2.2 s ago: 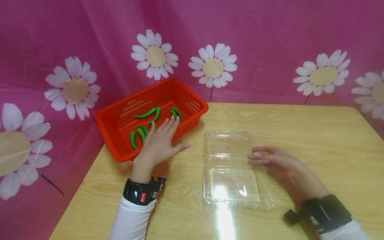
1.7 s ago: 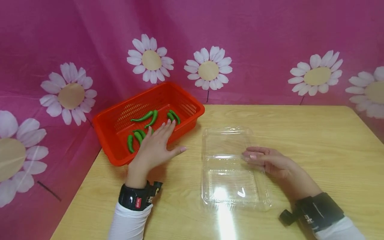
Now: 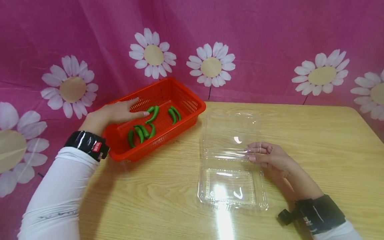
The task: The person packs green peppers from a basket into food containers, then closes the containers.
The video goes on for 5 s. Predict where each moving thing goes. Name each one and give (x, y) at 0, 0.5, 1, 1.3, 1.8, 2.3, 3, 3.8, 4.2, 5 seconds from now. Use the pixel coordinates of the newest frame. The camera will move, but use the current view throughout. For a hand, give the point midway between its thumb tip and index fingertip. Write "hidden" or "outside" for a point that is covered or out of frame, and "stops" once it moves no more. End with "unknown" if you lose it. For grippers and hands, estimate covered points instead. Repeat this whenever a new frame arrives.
pair of green peppers: (175, 114) (175, 114) (175, 114) (175, 114) (175, 114) (174, 112) (174, 109) (171, 102) (169, 93) (207, 136)
left hand: (149, 107) (166, 106) (168, 103) (171, 103) (176, 107) unknown

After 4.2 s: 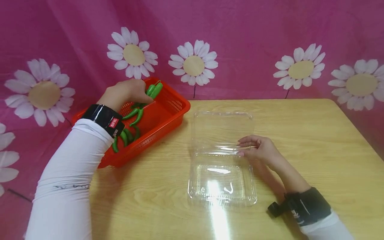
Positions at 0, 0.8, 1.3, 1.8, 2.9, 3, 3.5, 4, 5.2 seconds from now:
pair of green peppers: (150, 94) (190, 136) (214, 150) (224, 173) (221, 178) (221, 178) (218, 176) stops
left hand: (151, 104) (185, 141) (206, 154) (218, 172) (214, 174) (215, 172) (218, 151) (182, 128) (142, 108)

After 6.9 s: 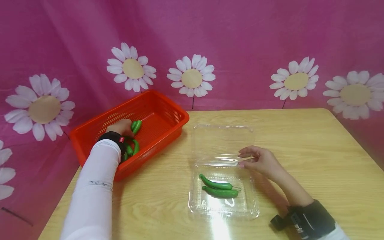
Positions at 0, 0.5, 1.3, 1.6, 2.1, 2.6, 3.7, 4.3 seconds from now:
pair of green peppers: (135, 127) (134, 121) (146, 112) (154, 116) (193, 143) (226, 174) (226, 180) (218, 181)
left hand: (137, 136) (136, 129) (145, 121) (153, 123) (185, 149) (213, 174) (217, 201) (227, 171)

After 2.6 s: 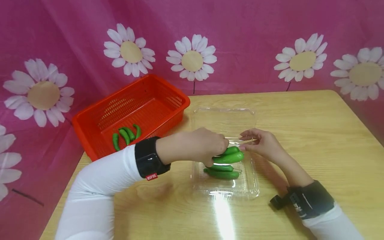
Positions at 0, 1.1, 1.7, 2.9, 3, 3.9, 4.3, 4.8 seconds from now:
pair of green peppers: (227, 156) (228, 163) (220, 164) stops
left hand: (214, 156) (219, 182) (229, 154) (150, 111) (146, 111) (139, 127) (143, 131) (140, 131)

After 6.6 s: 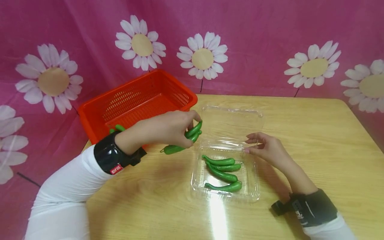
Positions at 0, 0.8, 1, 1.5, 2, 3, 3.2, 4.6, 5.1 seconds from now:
pair of green peppers: (185, 140) (235, 175) (235, 176) (233, 175) (225, 173) stops
left hand: (198, 132) (235, 174) (234, 175) (232, 175) (236, 149) (153, 100) (139, 97) unknown

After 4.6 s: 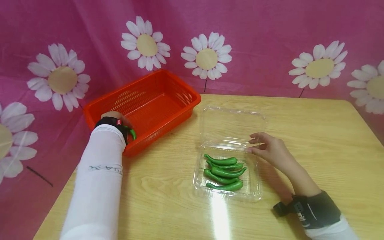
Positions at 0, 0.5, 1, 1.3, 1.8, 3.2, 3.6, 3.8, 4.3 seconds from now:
pair of green peppers: hidden hidden hidden (122, 115) (125, 110) (238, 168) (237, 172) (237, 171) (234, 168)

